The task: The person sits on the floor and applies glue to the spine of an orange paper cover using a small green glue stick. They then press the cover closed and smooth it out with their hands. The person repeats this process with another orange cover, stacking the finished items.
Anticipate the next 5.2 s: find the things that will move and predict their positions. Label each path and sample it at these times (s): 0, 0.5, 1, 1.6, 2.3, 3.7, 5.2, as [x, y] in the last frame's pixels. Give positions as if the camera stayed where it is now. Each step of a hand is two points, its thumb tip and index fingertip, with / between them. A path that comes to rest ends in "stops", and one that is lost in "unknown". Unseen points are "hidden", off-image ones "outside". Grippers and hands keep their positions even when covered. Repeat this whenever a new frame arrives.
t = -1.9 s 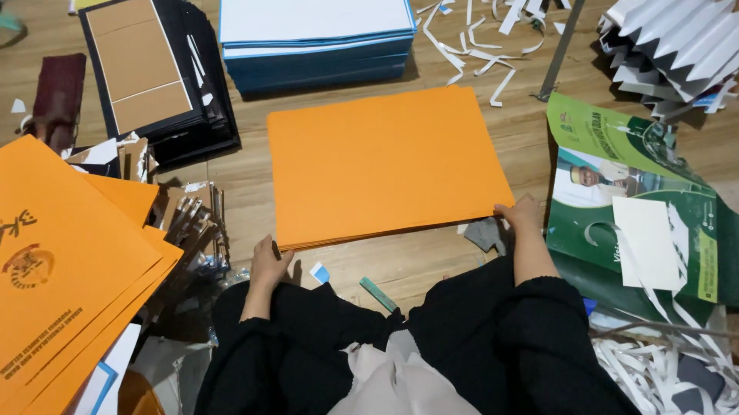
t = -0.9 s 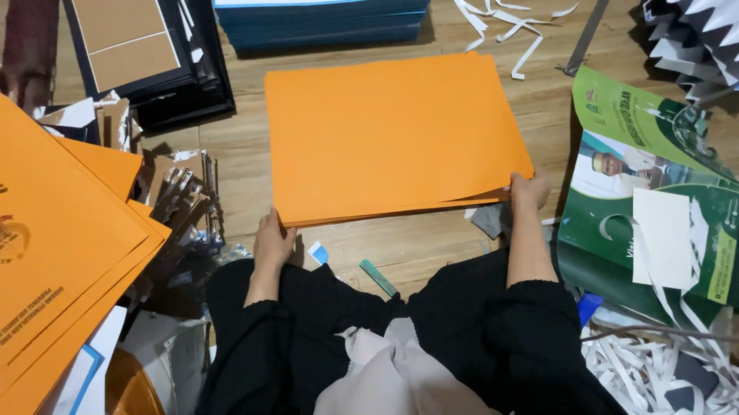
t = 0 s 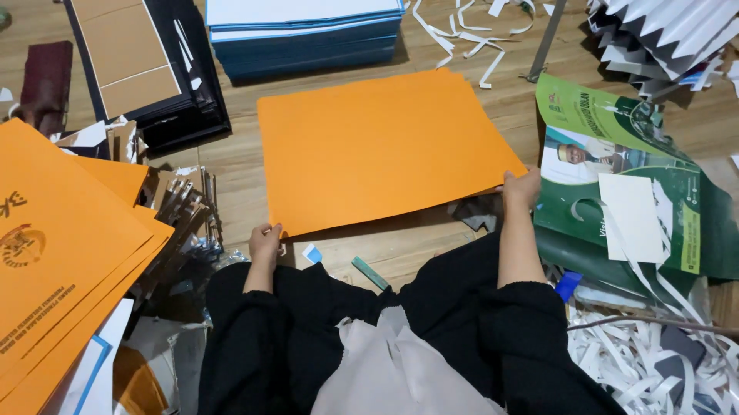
orange paper cover with printed logo: [387, 152] [376, 158] [354, 155] [344, 156] [339, 154] [328, 146] [332, 140]
left hand: [280, 225]/[269, 227] [306, 232]/[291, 232] [317, 217]/[311, 224] [323, 224]/[312, 225] [309, 221]/[303, 222] [312, 221]/[305, 220] [302, 221]/[295, 217]
right hand: [510, 174]/[521, 170] [484, 169]/[494, 164] [346, 237]/[342, 229] [380, 192]/[389, 162] [371, 196]/[385, 165] [369, 197]/[382, 167] [362, 209]/[367, 180]

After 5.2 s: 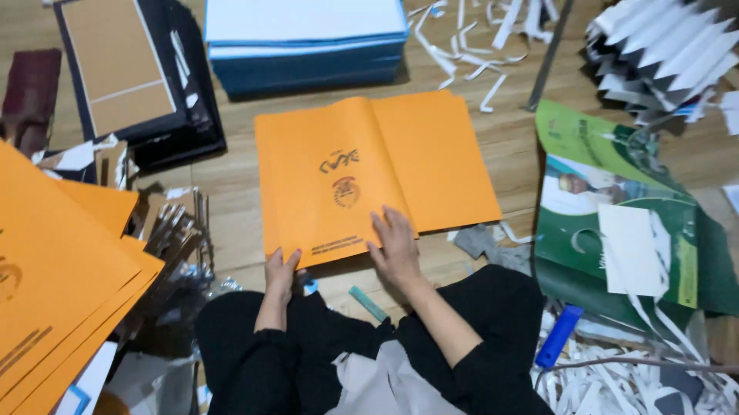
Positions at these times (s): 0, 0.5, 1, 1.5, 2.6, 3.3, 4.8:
orange paper cover with printed logo: [337, 182] [351, 224] [351, 224] [351, 224] [341, 188] [336, 195] [327, 183]
left hand: [299, 250]/[291, 245] [301, 246]/[290, 233] [303, 242]/[433, 168] [343, 247]/[478, 179] [348, 284]/[345, 283] [359, 311]/[327, 333] [306, 260]/[300, 266]
right hand: [364, 244]/[370, 215] [343, 295]/[344, 290] [425, 313]/[431, 299] [457, 334]/[451, 305] [403, 262]/[406, 260] [667, 135]/[671, 134] [377, 226]/[387, 192]

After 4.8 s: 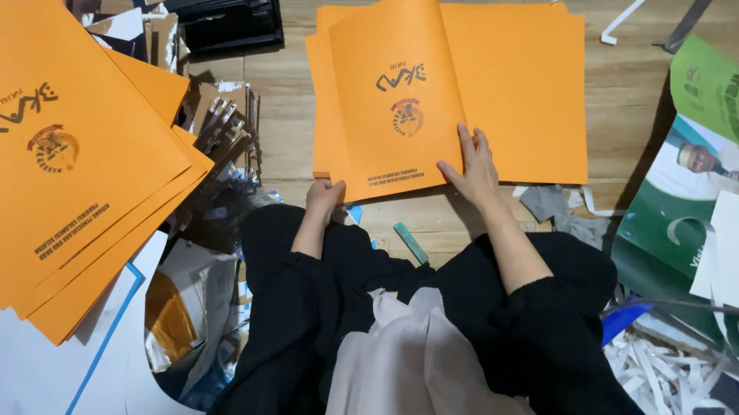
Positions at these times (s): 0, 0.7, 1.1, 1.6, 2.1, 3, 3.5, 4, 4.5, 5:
left hand: [352, 185]/[344, 190] [349, 159]/[342, 157] [355, 161]/[344, 160] [354, 163]/[343, 161] [358, 164]/[343, 161] [359, 158]/[343, 160] stops

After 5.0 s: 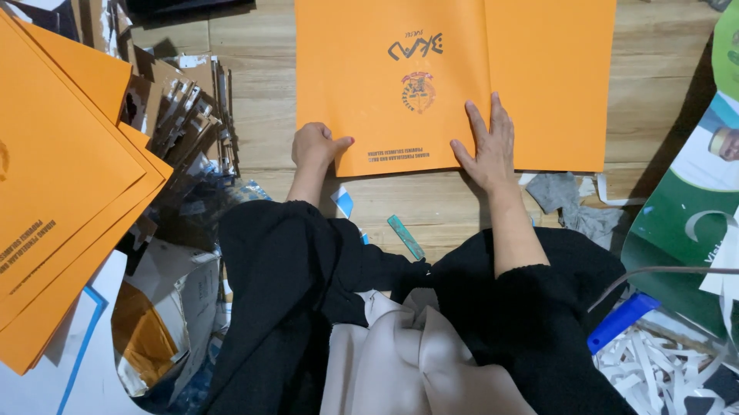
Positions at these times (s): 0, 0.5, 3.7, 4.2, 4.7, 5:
orange paper cover with printed logo: [401, 81] [403, 71] [422, 78] stops
left hand: [352, 142]/[330, 145] [354, 144]/[334, 145] [357, 224]/[327, 218] [355, 225]/[326, 222] [364, 219]/[341, 217] [373, 218]/[356, 222]

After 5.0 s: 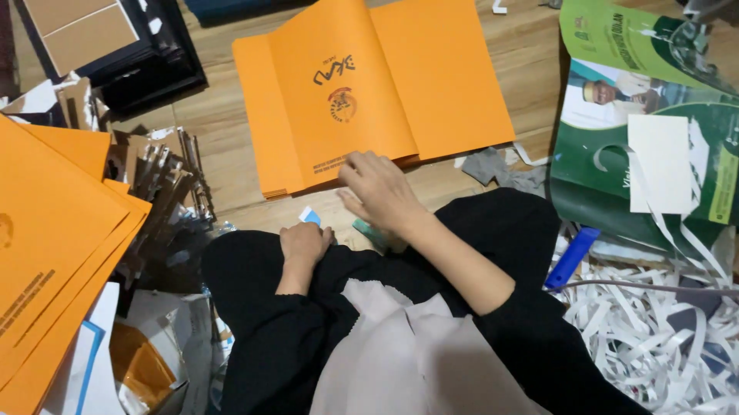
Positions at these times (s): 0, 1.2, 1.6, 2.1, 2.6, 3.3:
right hand: [342, 194]/[345, 181] [365, 198]/[358, 158] stops

